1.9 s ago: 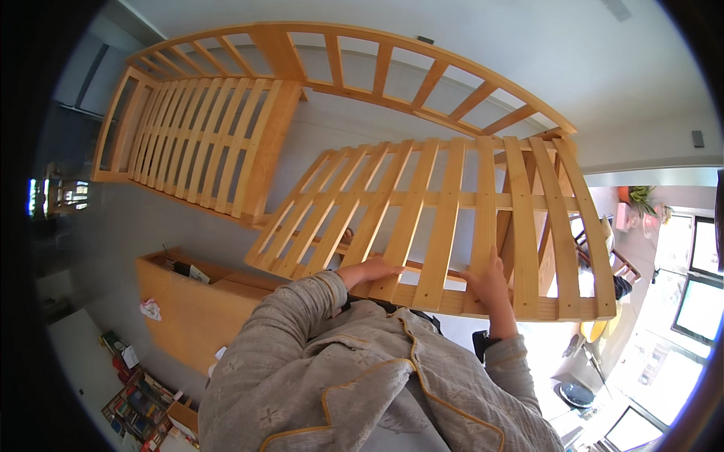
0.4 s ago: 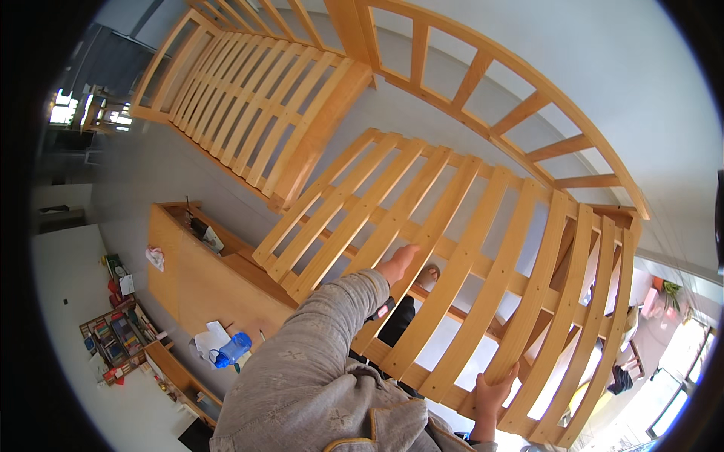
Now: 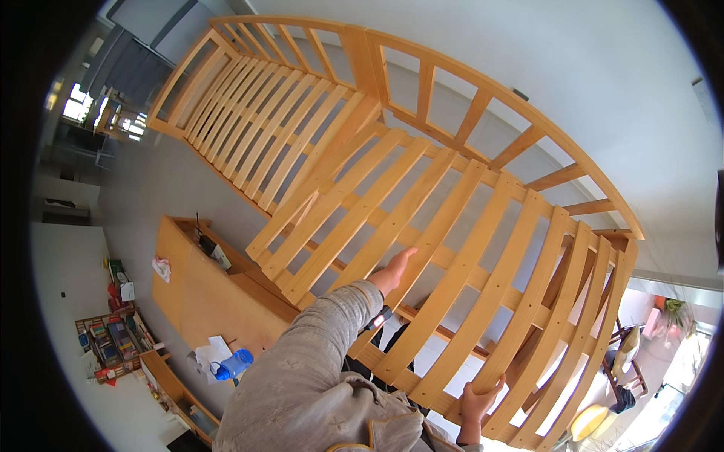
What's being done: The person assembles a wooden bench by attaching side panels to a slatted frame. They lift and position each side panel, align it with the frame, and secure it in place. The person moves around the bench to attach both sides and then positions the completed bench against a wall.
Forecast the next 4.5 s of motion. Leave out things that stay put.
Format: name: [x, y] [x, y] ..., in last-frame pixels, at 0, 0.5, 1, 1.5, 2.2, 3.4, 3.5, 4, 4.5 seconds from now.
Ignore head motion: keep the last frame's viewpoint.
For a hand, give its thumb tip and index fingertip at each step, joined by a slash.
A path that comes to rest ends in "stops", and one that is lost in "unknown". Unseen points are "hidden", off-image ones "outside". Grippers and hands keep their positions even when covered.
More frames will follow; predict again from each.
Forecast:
slatted wooden seat panel: [452, 269] [442, 257] [448, 254] [439, 252] [432, 251] [436, 251] [436, 248] [456, 253] [432, 226]
left hand: [415, 249]/[416, 252] [393, 225]/[398, 231] [416, 229]/[420, 234] [413, 234]/[417, 238] [410, 230]/[415, 235] [407, 232]/[411, 236] [408, 233]/[413, 237] [411, 260]/[407, 264] [417, 306]/[412, 309]
right hand: [470, 386]/[504, 375] [459, 359]/[486, 349] [472, 350]/[488, 343] [462, 337]/[476, 334] [463, 329]/[476, 329] [476, 323]/[473, 328] [475, 321]/[472, 326] [466, 322]/[472, 322] [440, 382]/[439, 381]

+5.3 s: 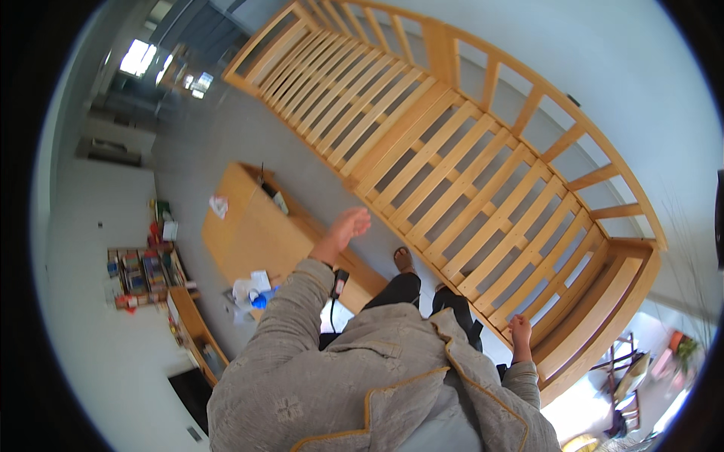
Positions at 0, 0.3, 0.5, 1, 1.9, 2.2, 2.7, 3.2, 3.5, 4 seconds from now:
left hand: [361, 210]/[366, 211] [308, 215]/[313, 215] [272, 232]/[276, 232] [256, 220]/[265, 216] [280, 190]/[288, 184] [245, 177]/[253, 172] [205, 170]/[210, 167] [166, 162]/[171, 163] [183, 142]/[188, 143] [181, 110]/[186, 112]
right hand: [514, 318]/[514, 317] [509, 308]/[509, 308] [485, 275]/[488, 275] [239, 284]/[238, 253] [159, 297]/[159, 307] [127, 194]/[130, 217] [122, 143]/[121, 156] [249, 86]/[251, 92] [263, 97]/[269, 101] [236, 83]/[241, 74]

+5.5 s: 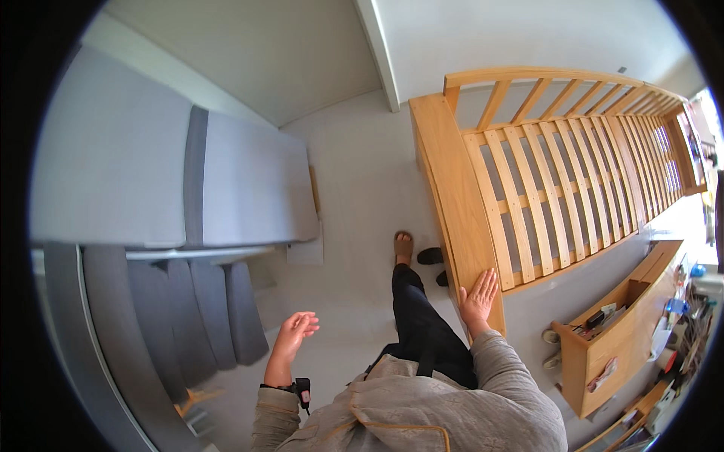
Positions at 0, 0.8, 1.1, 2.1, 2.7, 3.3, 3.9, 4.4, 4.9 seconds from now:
left hand: [306, 315]/[314, 315] [335, 111]/[339, 119] [351, 74]/[355, 82] [407, 61]/[406, 68] [444, 114]/[440, 120] [439, 115]/[434, 121] [384, 91]/[382, 98] [368, 70]/[368, 77] [427, 100]/[426, 104]
right hand: [462, 288]/[488, 272] [410, 98]/[419, 80] [467, 82]/[491, 81] [434, 167]/[458, 167] [446, 214]/[473, 219] [470, 254]/[484, 279] [468, 188]/[489, 205] [406, 136]/[407, 144] [406, 253]/[401, 259]

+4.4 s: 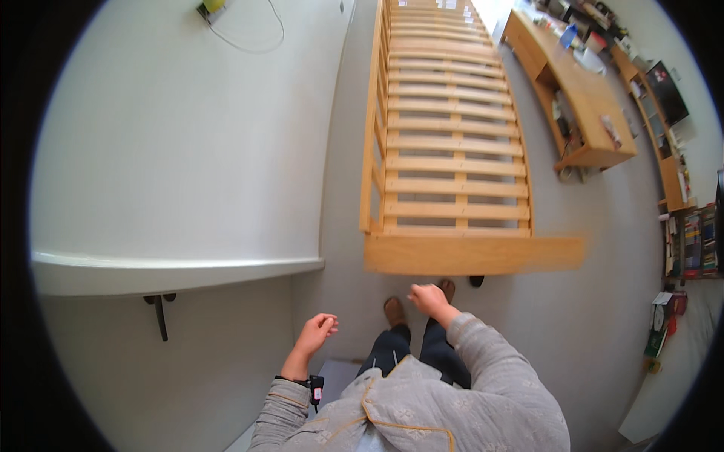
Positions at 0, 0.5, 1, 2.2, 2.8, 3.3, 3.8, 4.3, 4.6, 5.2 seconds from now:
long wooden bench frame: [436, 68] [436, 68] [436, 68] [436, 68] [436, 68] [478, 75] [467, 78] [465, 83] [457, 91] [458, 124]
left hand: [332, 318]/[337, 317] [391, 272]/[389, 271] [477, 262]/[468, 263] [532, 268]/[523, 274] [530, 266]/[529, 268] [516, 261]/[514, 257] [515, 255]/[511, 255] [496, 258]/[496, 259] [483, 259]/[483, 262] [480, 322]/[486, 317]
right hand: [409, 295]/[416, 296] [510, 318]/[512, 322] [564, 352]/[562, 355] [605, 225]/[605, 224] [548, 244]/[543, 237] [537, 242]/[536, 239] [535, 244]/[539, 243] [523, 248]/[526, 245] [514, 251]/[517, 246] [515, 247]/[519, 246]

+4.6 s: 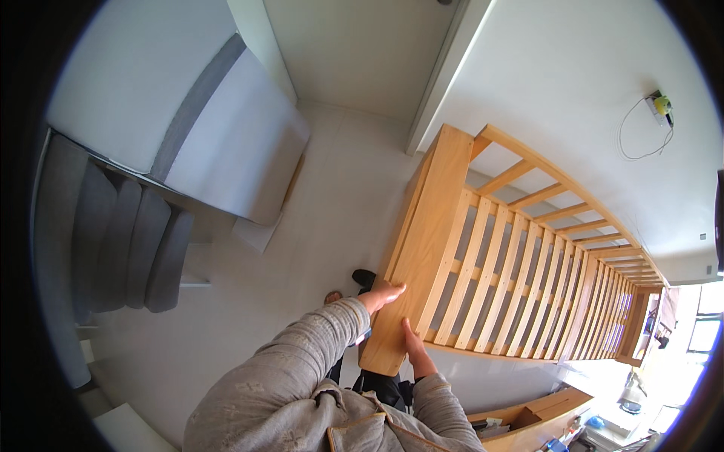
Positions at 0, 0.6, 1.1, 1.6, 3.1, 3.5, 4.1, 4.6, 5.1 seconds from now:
long wooden bench frame: [575, 292] [557, 286] [559, 293] [628, 316] stops
left hand: [405, 286]/[397, 286] [335, 267]/[337, 276] [301, 283]/[300, 290] [345, 307]/[344, 311] [612, 349]/[608, 350] [630, 340]/[627, 342] [642, 351]/[640, 351] [652, 343]/[650, 343] [656, 335]/[653, 336]
right hand: [405, 321]/[403, 327] [408, 323]/[402, 329] [409, 323]/[404, 328] [421, 368]/[420, 364] [550, 416]/[546, 415] [582, 404]/[579, 404] [593, 402]/[590, 401] [608, 403]/[606, 403] [627, 393]/[625, 394]

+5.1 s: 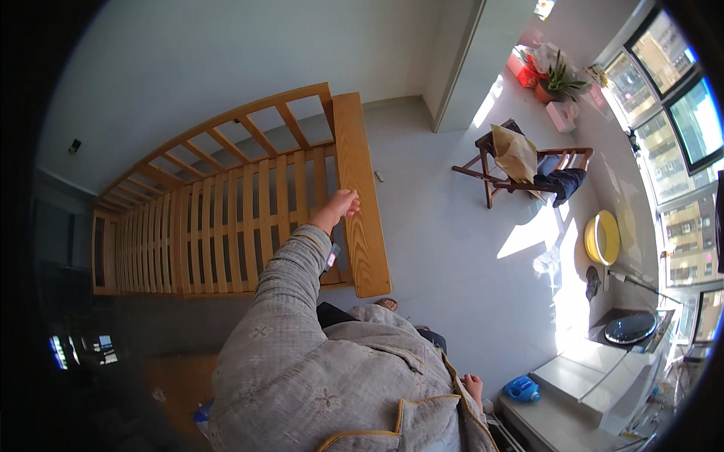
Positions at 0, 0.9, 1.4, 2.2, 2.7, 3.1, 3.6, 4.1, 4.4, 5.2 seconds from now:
long wooden bench frame: [187, 232] [187, 232] [187, 232] [241, 197] [181, 195] [172, 196] [174, 173] [194, 173] [231, 165] [242, 157]
left hand: [355, 191]/[357, 200] [347, 278]/[354, 280] [364, 250]/[367, 255] [348, 194]/[358, 204] [351, 200]/[358, 211] [349, 192]/[356, 203] [339, 155]/[346, 166] [345, 146]/[351, 153] [341, 147]/[349, 152] [333, 142]/[343, 148]
right hand: [465, 374]/[463, 375] [481, 187]/[480, 188] [384, 137]/[386, 138] [345, 150]/[349, 148] [344, 151]/[351, 150] [341, 143]/[347, 143] [337, 120]/[339, 124] [333, 109]/[340, 108] [332, 107]/[337, 104] [328, 106]/[332, 103]

